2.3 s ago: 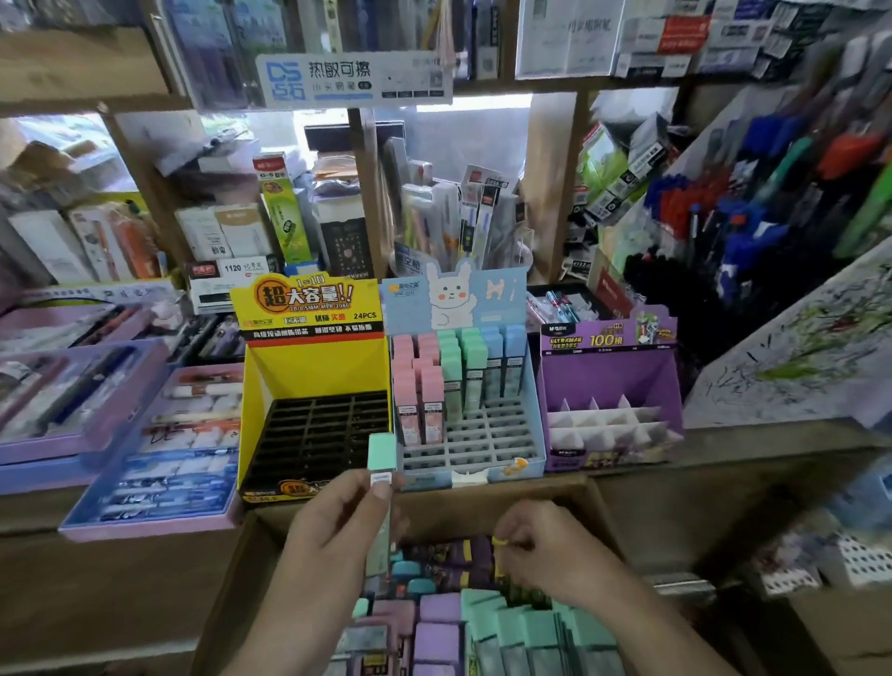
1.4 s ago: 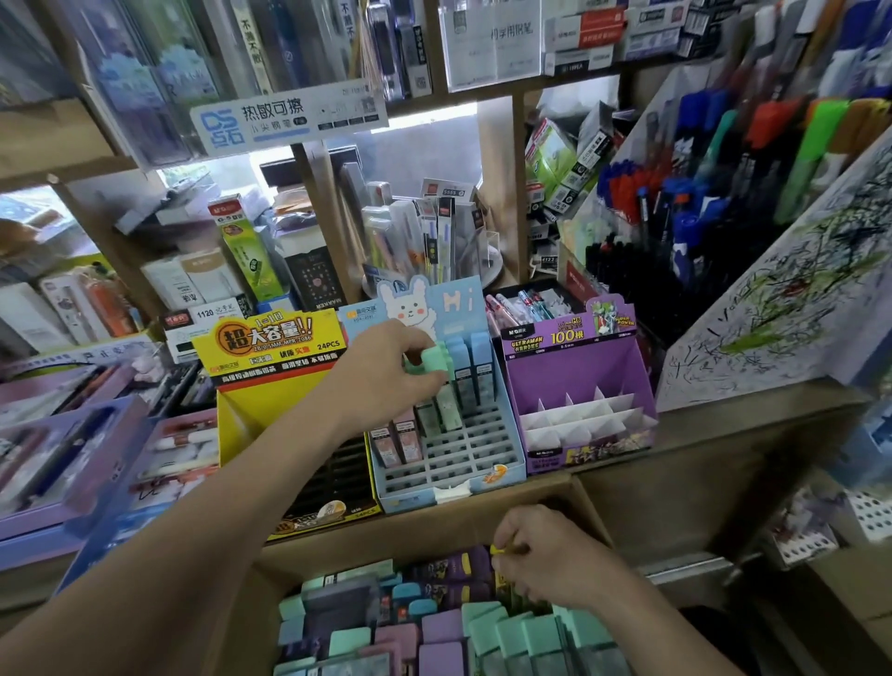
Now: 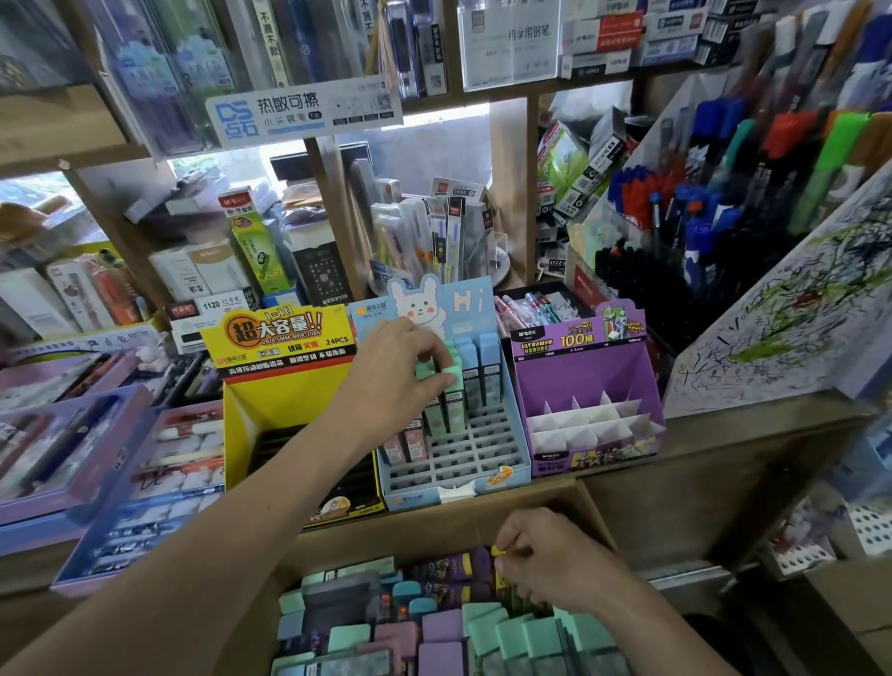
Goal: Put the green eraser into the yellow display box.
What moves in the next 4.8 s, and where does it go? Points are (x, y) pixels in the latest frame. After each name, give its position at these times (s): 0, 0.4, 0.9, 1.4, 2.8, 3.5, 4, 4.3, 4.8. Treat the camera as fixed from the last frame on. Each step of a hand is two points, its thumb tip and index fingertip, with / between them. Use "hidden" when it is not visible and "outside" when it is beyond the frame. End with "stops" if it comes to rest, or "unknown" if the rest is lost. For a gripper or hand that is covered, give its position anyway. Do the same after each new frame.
left hand: (458, 376)/(450, 364) (399, 427)/(402, 423) outside/(348, 660) outside outside outside outside outside outside
right hand: (492, 558)/(497, 551) (493, 550)/(487, 551) (458, 630)/(452, 612) outside outside outside outside outside outside

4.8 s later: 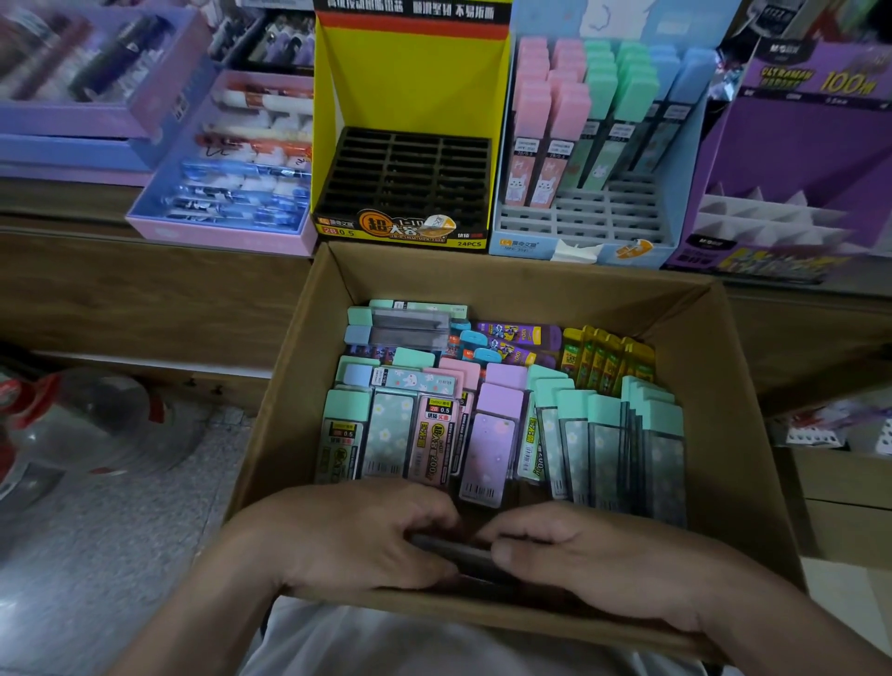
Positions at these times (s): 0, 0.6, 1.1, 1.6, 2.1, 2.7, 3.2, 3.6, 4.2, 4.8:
pink-capped slim case: (463, 553) (489, 470) (424, 401) (450, 308) (546, 284) (520, 305) (551, 249) (602, 170) (571, 168) (531, 158)
blue-capped slim case: (431, 531) (458, 476) (385, 377) (417, 277) (465, 248) (445, 263) (442, 261) (436, 256) (436, 254) (442, 247)
green-capped slim case: hidden hidden hidden hidden (450, 246) (424, 262) (419, 260) (409, 255) (409, 254) (413, 249)
left hand: (465, 571)/(462, 548) (454, 455)/(452, 431) (418, 356)/(453, 378) (449, 261)/(485, 295) (496, 243)/(527, 255) (482, 278)/(476, 287) (476, 262)/(469, 282) (442, 249)/(462, 270) (442, 254)/(462, 273) (444, 248)/(469, 266)
right hand: (484, 545)/(467, 556) (497, 501)/(476, 494) (430, 417)/(400, 420) (506, 287)/(488, 284) (566, 225)/(542, 239) (518, 304)/(515, 282) (581, 241)/(549, 245) (622, 167)/(627, 137) (597, 159)/(588, 135) (542, 145)/(547, 115)

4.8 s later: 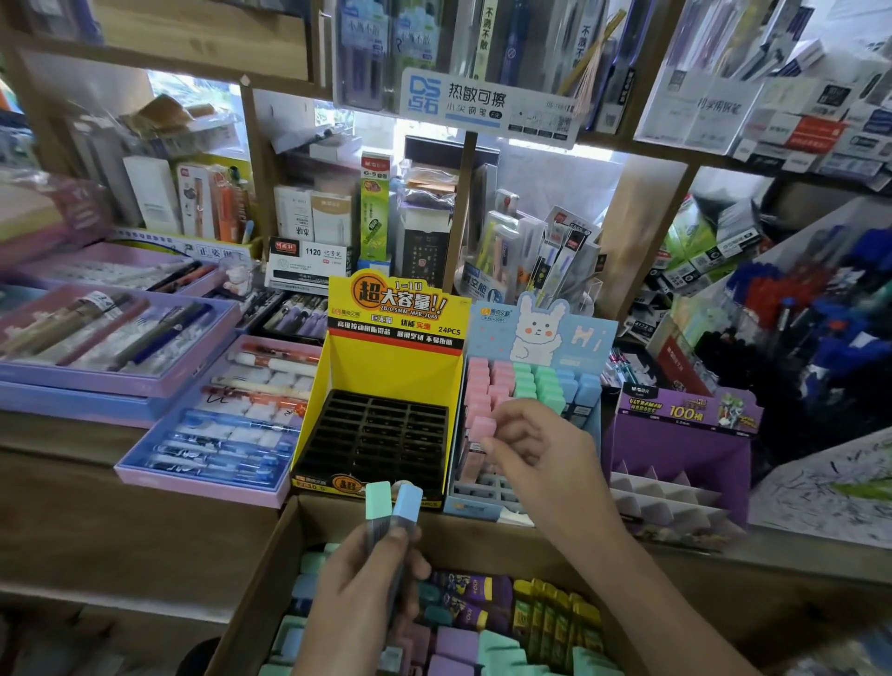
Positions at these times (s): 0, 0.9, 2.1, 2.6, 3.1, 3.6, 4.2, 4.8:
blue-capped slim case: (403, 523) (434, 521) (586, 424) (576, 424) (577, 422) (582, 413) stops
green-capped slim case: (378, 523) (393, 532) (389, 537) (388, 539) (391, 538) (404, 543) (449, 509) (550, 408)
left hand: (404, 521)/(425, 537) (443, 541)/(440, 524) (412, 536)/(435, 536) (410, 539)/(434, 536) (412, 539)/(437, 536) (422, 530)/(456, 534) (489, 496)/(469, 518) (571, 402)/(576, 395)
right hand: (485, 440)/(487, 426) (451, 495)/(447, 493) (614, 408)/(608, 390) (594, 401)/(581, 389) (580, 393)/(575, 388) (579, 445)/(571, 434) (532, 605)/(537, 605) (536, 600)/(539, 592)

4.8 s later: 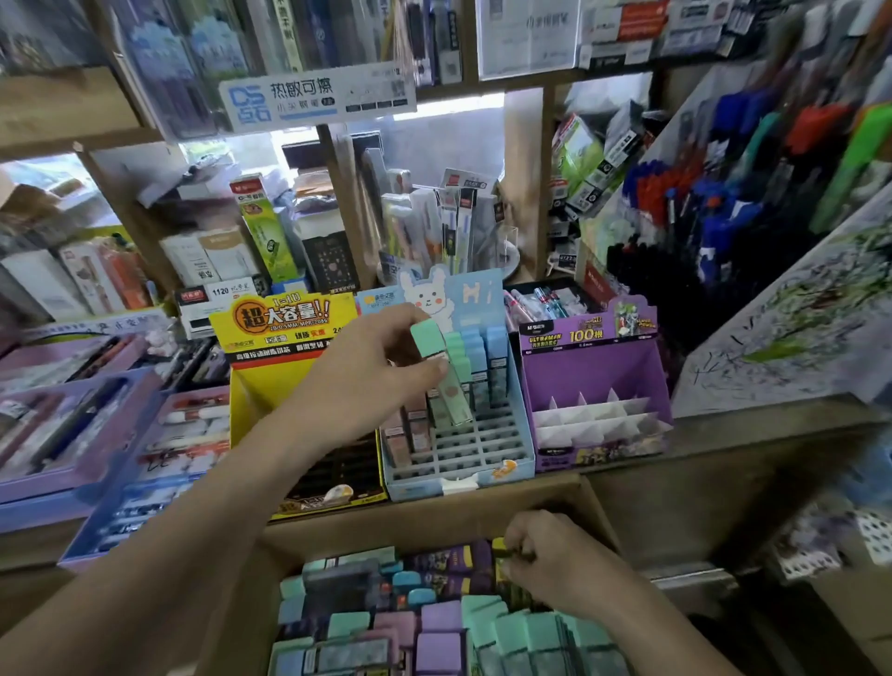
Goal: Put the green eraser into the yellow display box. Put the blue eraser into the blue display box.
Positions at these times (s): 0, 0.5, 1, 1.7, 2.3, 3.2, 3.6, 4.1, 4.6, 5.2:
green-capped slim case: (442, 374) (443, 394) (439, 402) stops
green-capped slim case: hidden hidden hidden hidden hidden (328, 586) (328, 586) (345, 586) (362, 582) (363, 583)
green-capped slim case: (348, 560) (348, 560) (348, 560) (348, 560) (348, 560) (348, 560) (348, 560) (348, 560) (363, 559) (378, 553)
blue-capped slim case: hidden hidden hidden hidden hidden (342, 603) (342, 603) (359, 600) (372, 598) (372, 603)
left hand: (447, 363)/(446, 356) (447, 378)/(440, 380) (439, 379)/(435, 374) (442, 375)/(439, 366) (338, 456)/(343, 450) (348, 618)/(317, 570) (336, 602)/(305, 549) (331, 591)/(312, 553) (329, 594)/(328, 571) (335, 598)/(332, 579)
right hand: (498, 553)/(503, 544) (499, 555)/(501, 543) (498, 557)/(499, 542) (499, 560)/(498, 545) (481, 553)/(478, 549) (422, 580)/(414, 548) (430, 581)/(413, 548) (426, 579)/(409, 552) (418, 593)/(400, 556) (393, 559)/(391, 555)

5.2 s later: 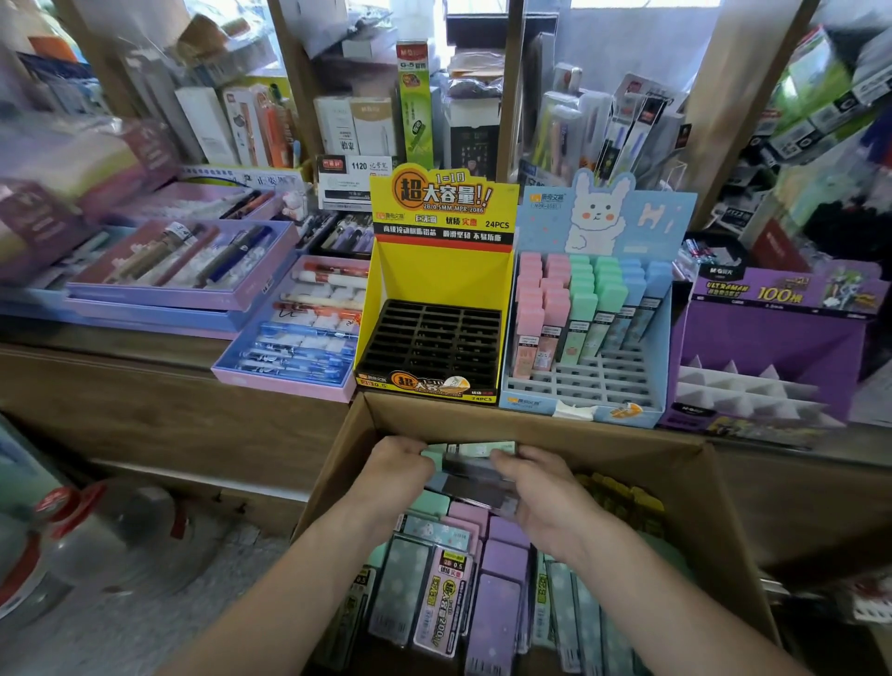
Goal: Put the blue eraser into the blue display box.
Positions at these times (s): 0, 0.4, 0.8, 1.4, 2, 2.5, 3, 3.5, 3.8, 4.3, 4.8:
green-capped slim case: (467, 470) (477, 469) (477, 468) (371, 512) (355, 564) (387, 525) (456, 479) (484, 471) (489, 473) (484, 474) (480, 475)
green-capped slim case: (471, 450) (476, 450) (492, 455) hidden hidden (381, 477) (452, 442) hidden hidden hidden hidden
blue-capped slim case: (467, 489) (476, 488) (474, 486) (367, 542) (343, 599) (374, 549) (437, 491) (460, 473) stops
blue-capped slim case: (429, 531) (429, 531) (429, 531) (418, 528) (408, 526) (441, 484) (569, 447) (652, 354) (665, 305) (660, 307) (652, 311)
left hand: (426, 475)/(430, 458) (436, 471)/(441, 447) (428, 455)/(416, 434) (376, 482)/(409, 486) (387, 536)/(391, 537) (416, 490)/(416, 496) (488, 466)/(483, 474) (488, 455)/(509, 460) (490, 456)/(511, 460) (495, 460)/(510, 464) (489, 467)/(503, 468)
right hand: (484, 460)/(482, 456) (490, 465)/(484, 459) (495, 467)/(493, 454) (420, 521)/(404, 521) (425, 526)/(421, 493) (451, 495)/(449, 485) (563, 444)/(569, 406) (676, 321)/(666, 307) (685, 279)/(686, 276) (670, 285)/(672, 284) (671, 280)/(668, 293)

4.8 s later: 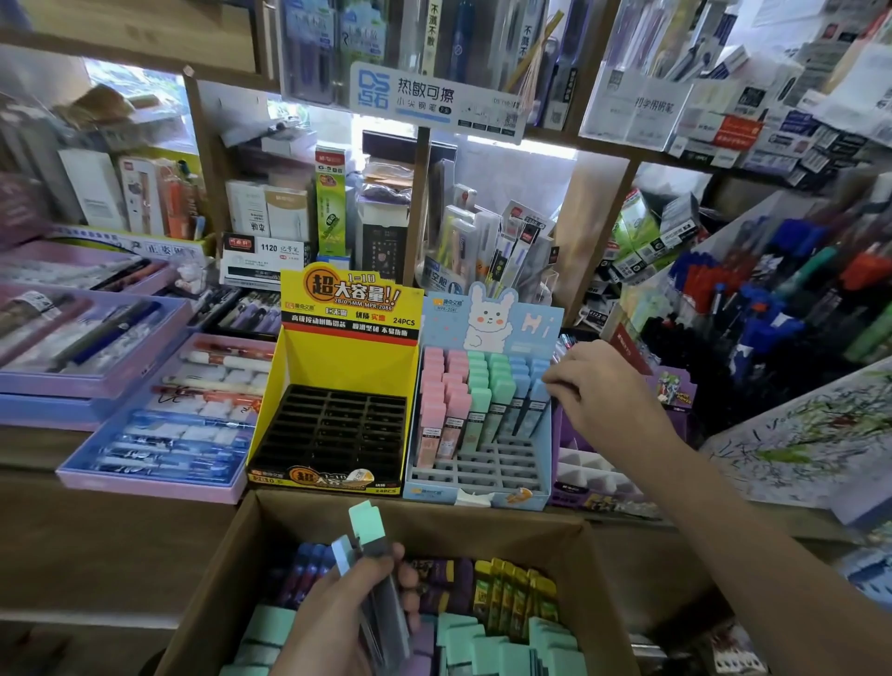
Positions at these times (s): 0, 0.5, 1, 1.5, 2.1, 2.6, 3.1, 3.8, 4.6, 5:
green-capped slim case: (382, 580) (396, 570) (401, 569) (415, 543) (473, 478) (512, 415) (504, 417) (497, 420) (494, 410) (494, 410)
green-capped slim case: hidden (378, 544) (382, 548) (391, 567) (377, 575) (383, 574) (382, 574) (384, 561) (403, 563) (490, 434)
blue-capped slim case: (355, 583) (358, 586) (358, 588) (363, 585) (349, 578) (350, 575) (348, 577) (354, 593) (362, 594) (360, 616)
left hand: (392, 566)/(406, 566) (414, 558)/(422, 558) (426, 566)/(428, 551) (415, 582)/(435, 613) (399, 543)/(420, 561) (388, 544)/(420, 553) (405, 557)/(415, 573) (391, 542)/(416, 534) (392, 535)/(430, 557) (395, 548)/(420, 562)
right hand: (548, 378)/(547, 388) (518, 398)/(513, 402) (419, 498)/(417, 505) (449, 481)/(435, 479) (499, 441)/(499, 429) (535, 393)/(533, 381) (530, 397)/(528, 391) (520, 389)/(505, 380) (426, 497)/(419, 495) (515, 408)/(517, 393)

